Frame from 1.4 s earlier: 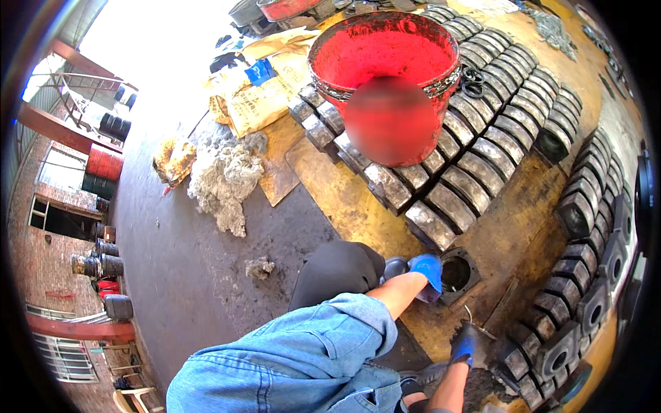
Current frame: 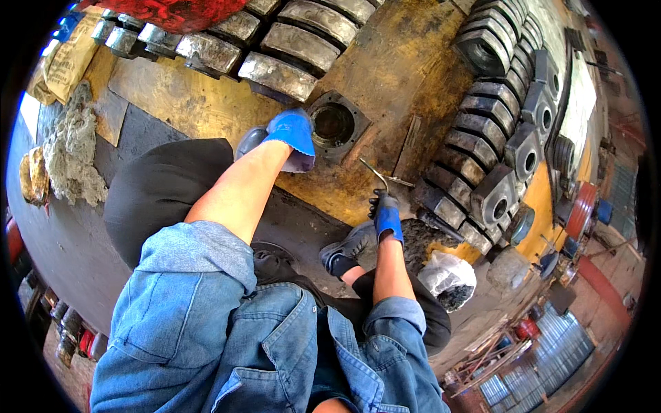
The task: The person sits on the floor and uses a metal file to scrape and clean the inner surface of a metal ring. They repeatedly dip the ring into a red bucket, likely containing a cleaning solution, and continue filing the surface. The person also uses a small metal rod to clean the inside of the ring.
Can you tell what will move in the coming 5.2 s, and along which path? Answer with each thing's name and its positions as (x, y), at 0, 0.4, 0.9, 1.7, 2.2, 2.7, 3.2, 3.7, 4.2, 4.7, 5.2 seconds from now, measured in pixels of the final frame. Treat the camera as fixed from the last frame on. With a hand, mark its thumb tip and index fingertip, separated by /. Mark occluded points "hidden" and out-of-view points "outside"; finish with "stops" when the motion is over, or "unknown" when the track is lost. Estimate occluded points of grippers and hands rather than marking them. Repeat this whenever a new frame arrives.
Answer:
bent metal rod: (378, 174) (372, 171) (367, 165) (357, 159) (356, 159) (371, 168) (370, 168) (355, 159) (359, 162) (374, 171) (375, 177)
left hand: (301, 133)/(297, 127) (303, 132)/(298, 123) (303, 129)/(300, 123) (301, 128)/(297, 122) (299, 127)/(296, 122) (301, 126)/(297, 120) (301, 126)/(297, 121) (301, 126)/(297, 122) (303, 126)/(298, 122) (301, 123)/(296, 120) (290, 120)/(285, 117)
right hand: (375, 186)/(369, 187) (371, 183)/(366, 184) (367, 178)/(360, 179) (360, 174)/(353, 177) (358, 170)/(350, 175) (369, 181)/(362, 185) (367, 182)/(362, 186) (358, 170)/(351, 176) (356, 172)/(350, 176) (374, 187)/(367, 190) (379, 196)/(373, 196)

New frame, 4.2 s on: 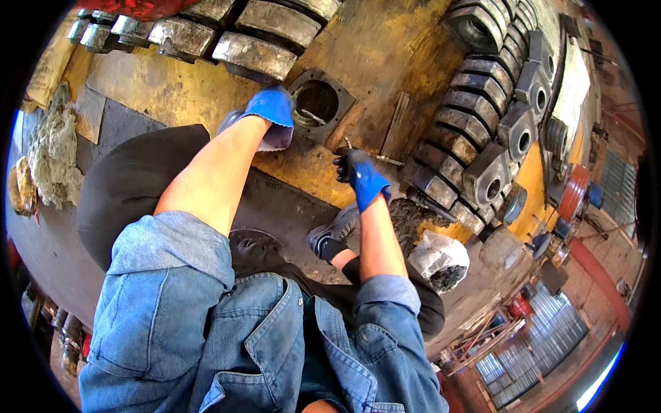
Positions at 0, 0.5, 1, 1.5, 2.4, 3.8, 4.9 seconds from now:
bent metal rod: (346, 140) (363, 150) (363, 156) (374, 145) (362, 131) (367, 134) (355, 125)
left hand: (286, 105)/(281, 101) (284, 102)/(279, 99) (272, 99)/(267, 96) (286, 105)/(281, 101) stops
right hand: (343, 151)/(337, 156) (362, 166)/(355, 170) (368, 175)/(362, 176) (374, 165)/(369, 164) (367, 148)/(360, 148) (366, 148)/(359, 152) (351, 140)/(349, 143)

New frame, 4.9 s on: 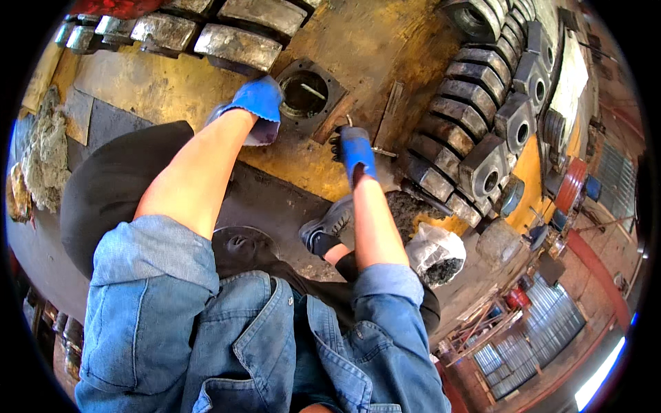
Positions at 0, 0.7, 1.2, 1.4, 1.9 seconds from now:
bent metal rod: (347, 117) (345, 115) (358, 132) (348, 124) (347, 121)
right hand: (343, 132)/(341, 136) (346, 132)/(339, 135) (351, 145)/(346, 146) (340, 132)/(335, 136) (343, 136)/(338, 143)

